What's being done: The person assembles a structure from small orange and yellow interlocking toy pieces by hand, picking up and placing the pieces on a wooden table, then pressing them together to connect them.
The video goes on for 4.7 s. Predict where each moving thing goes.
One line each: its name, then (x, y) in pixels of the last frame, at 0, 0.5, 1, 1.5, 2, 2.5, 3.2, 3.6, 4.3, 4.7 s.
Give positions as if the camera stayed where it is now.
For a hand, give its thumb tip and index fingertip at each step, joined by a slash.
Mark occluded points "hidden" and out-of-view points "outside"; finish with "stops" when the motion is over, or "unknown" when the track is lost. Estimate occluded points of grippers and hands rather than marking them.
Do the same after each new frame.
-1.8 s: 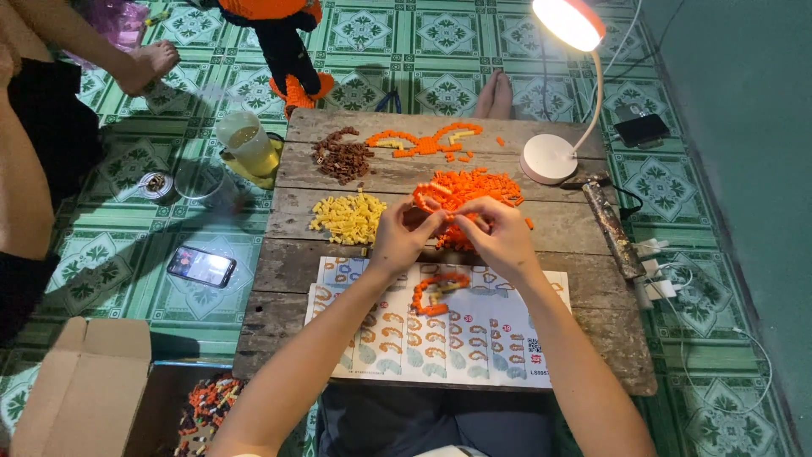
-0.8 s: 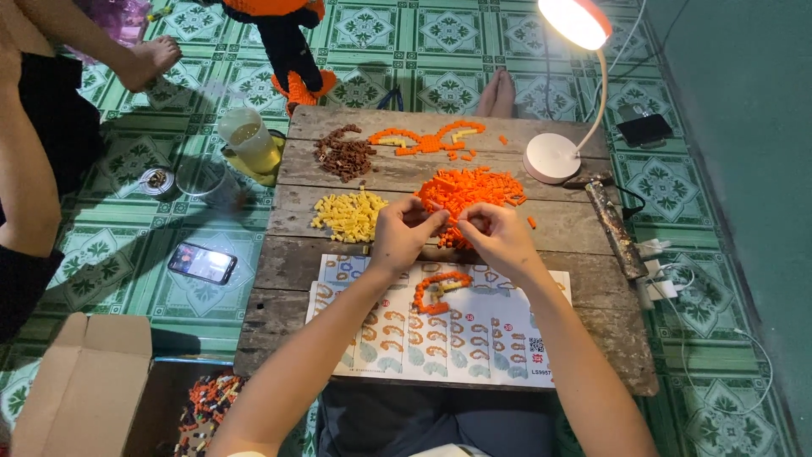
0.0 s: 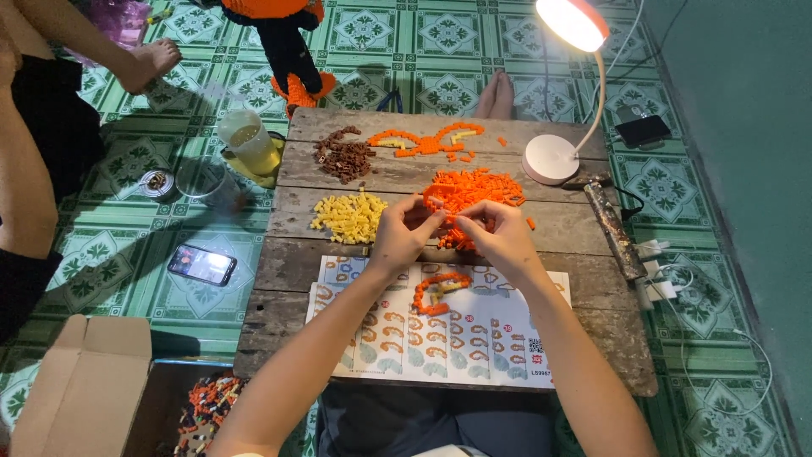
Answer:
right hand: (459, 223)/(459, 219) (458, 218)/(457, 214) (461, 218)/(464, 216) (465, 208)/(463, 197) (458, 222)/(461, 214) (461, 221)/(462, 216) (460, 219)/(456, 209) (471, 210)/(464, 194) (464, 216)/(458, 201) (461, 214)/(457, 208)

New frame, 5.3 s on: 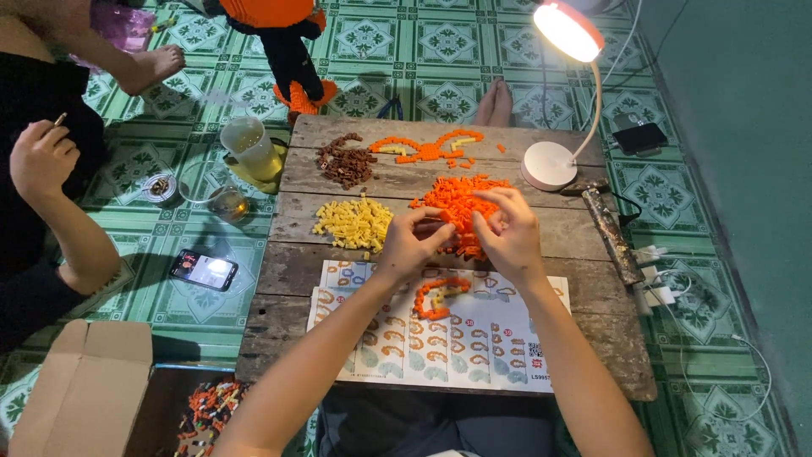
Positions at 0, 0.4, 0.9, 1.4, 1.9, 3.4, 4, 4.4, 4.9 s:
right hand: (478, 212)/(473, 195) (464, 229)/(460, 220) (461, 227)/(457, 221) (461, 226)/(456, 217) (462, 220)/(455, 211) (459, 224)/(465, 219) (458, 222)/(462, 215) (462, 218)/(465, 209) (456, 225)/(458, 216)

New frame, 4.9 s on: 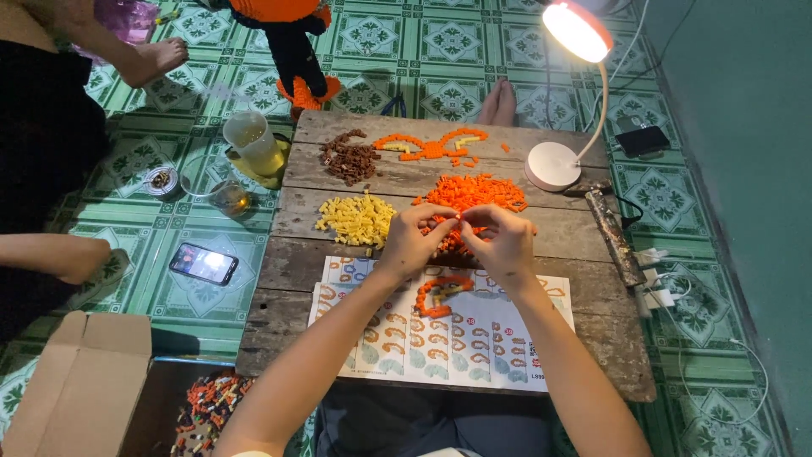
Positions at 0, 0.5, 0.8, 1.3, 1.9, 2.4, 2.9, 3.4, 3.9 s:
curved orange block assembly: (440, 293) (440, 293) (440, 293) (446, 293) (466, 212) (465, 214) (464, 215) (460, 211) (458, 208)
short yellow block strip: (445, 293) (445, 293) (445, 293) (450, 294) (467, 210) hidden hidden hidden (468, 207)
left hand: (451, 218)/(457, 209) (452, 226)/(458, 219) (450, 222)/(455, 213) (440, 212)/(445, 207) (450, 224)/(447, 198) (455, 228)/(451, 207) (452, 227)/(450, 211) (444, 220)/(445, 210) (437, 214)/(440, 197)
right hand: (461, 223)/(463, 214) (476, 215)/(486, 211) (466, 237)/(468, 226) (458, 296)/(452, 272) (484, 212)/(485, 197) (466, 219)/(473, 209) (462, 219)/(468, 206) (461, 219)/(469, 191) (471, 219)/(476, 196)

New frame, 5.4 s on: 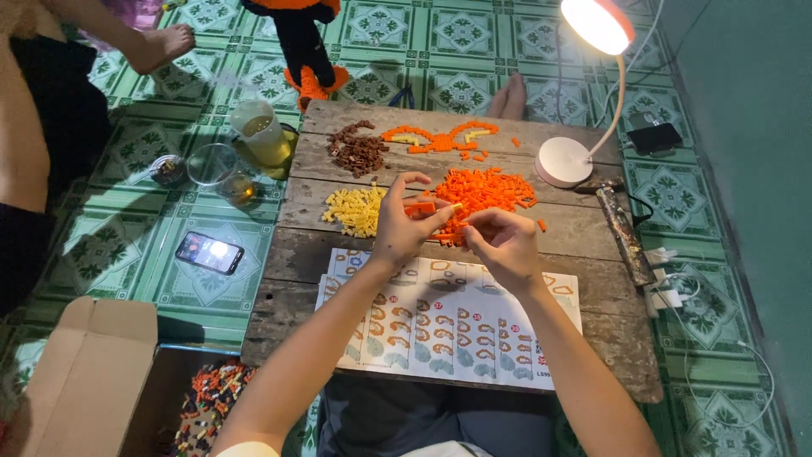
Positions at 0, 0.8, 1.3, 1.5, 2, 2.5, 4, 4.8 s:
curved orange block assembly: (436, 218) (432, 280) (438, 293) (438, 293) (438, 293) (438, 293) (438, 293) (432, 271)
short yellow block strip: (453, 208) (441, 197) (458, 221) (460, 219) hidden hidden hidden hidden
left hand: (450, 210)/(430, 185) (422, 193)/(432, 192) (450, 226)/(455, 218) (452, 227)/(462, 217) (415, 210)/(421, 203) (401, 207)/(402, 207) (439, 223)/(441, 219) (418, 208)/(413, 212)
right hand: (462, 228)/(462, 226) (461, 263)/(458, 263) (468, 224)/(466, 218) (471, 216)/(467, 211) (448, 235)/(435, 215) (429, 247)/(429, 241) (445, 230)/(447, 221) (437, 264)/(431, 253)

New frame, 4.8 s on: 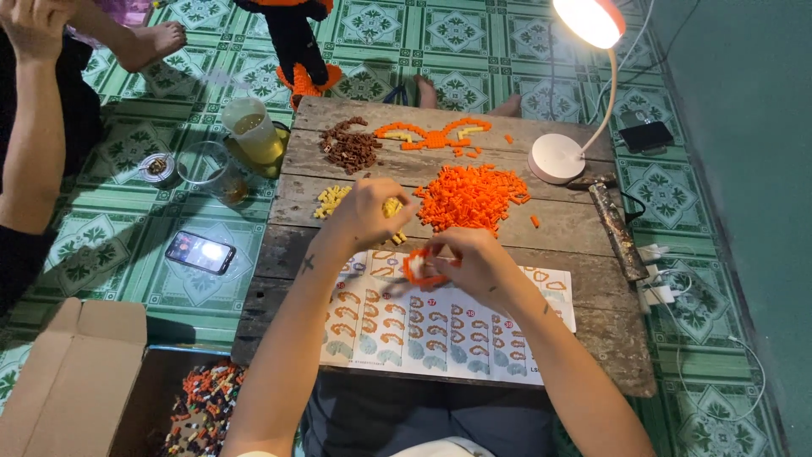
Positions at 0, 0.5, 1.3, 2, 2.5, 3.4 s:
curved orange block assembly: (428, 268) (438, 192) (433, 196) (430, 193) (433, 192) (444, 196)
left hand: (413, 206)/(408, 209) (438, 206)/(436, 180) (443, 210)/(430, 177) (442, 208)/(436, 189) (441, 204)/(436, 194) (438, 205)/(443, 201)
right hand: (433, 262)/(426, 250) (461, 212)/(460, 203) (453, 223)/(451, 215) (466, 217)/(462, 206) (468, 215)/(458, 207) (458, 218)/(457, 201)

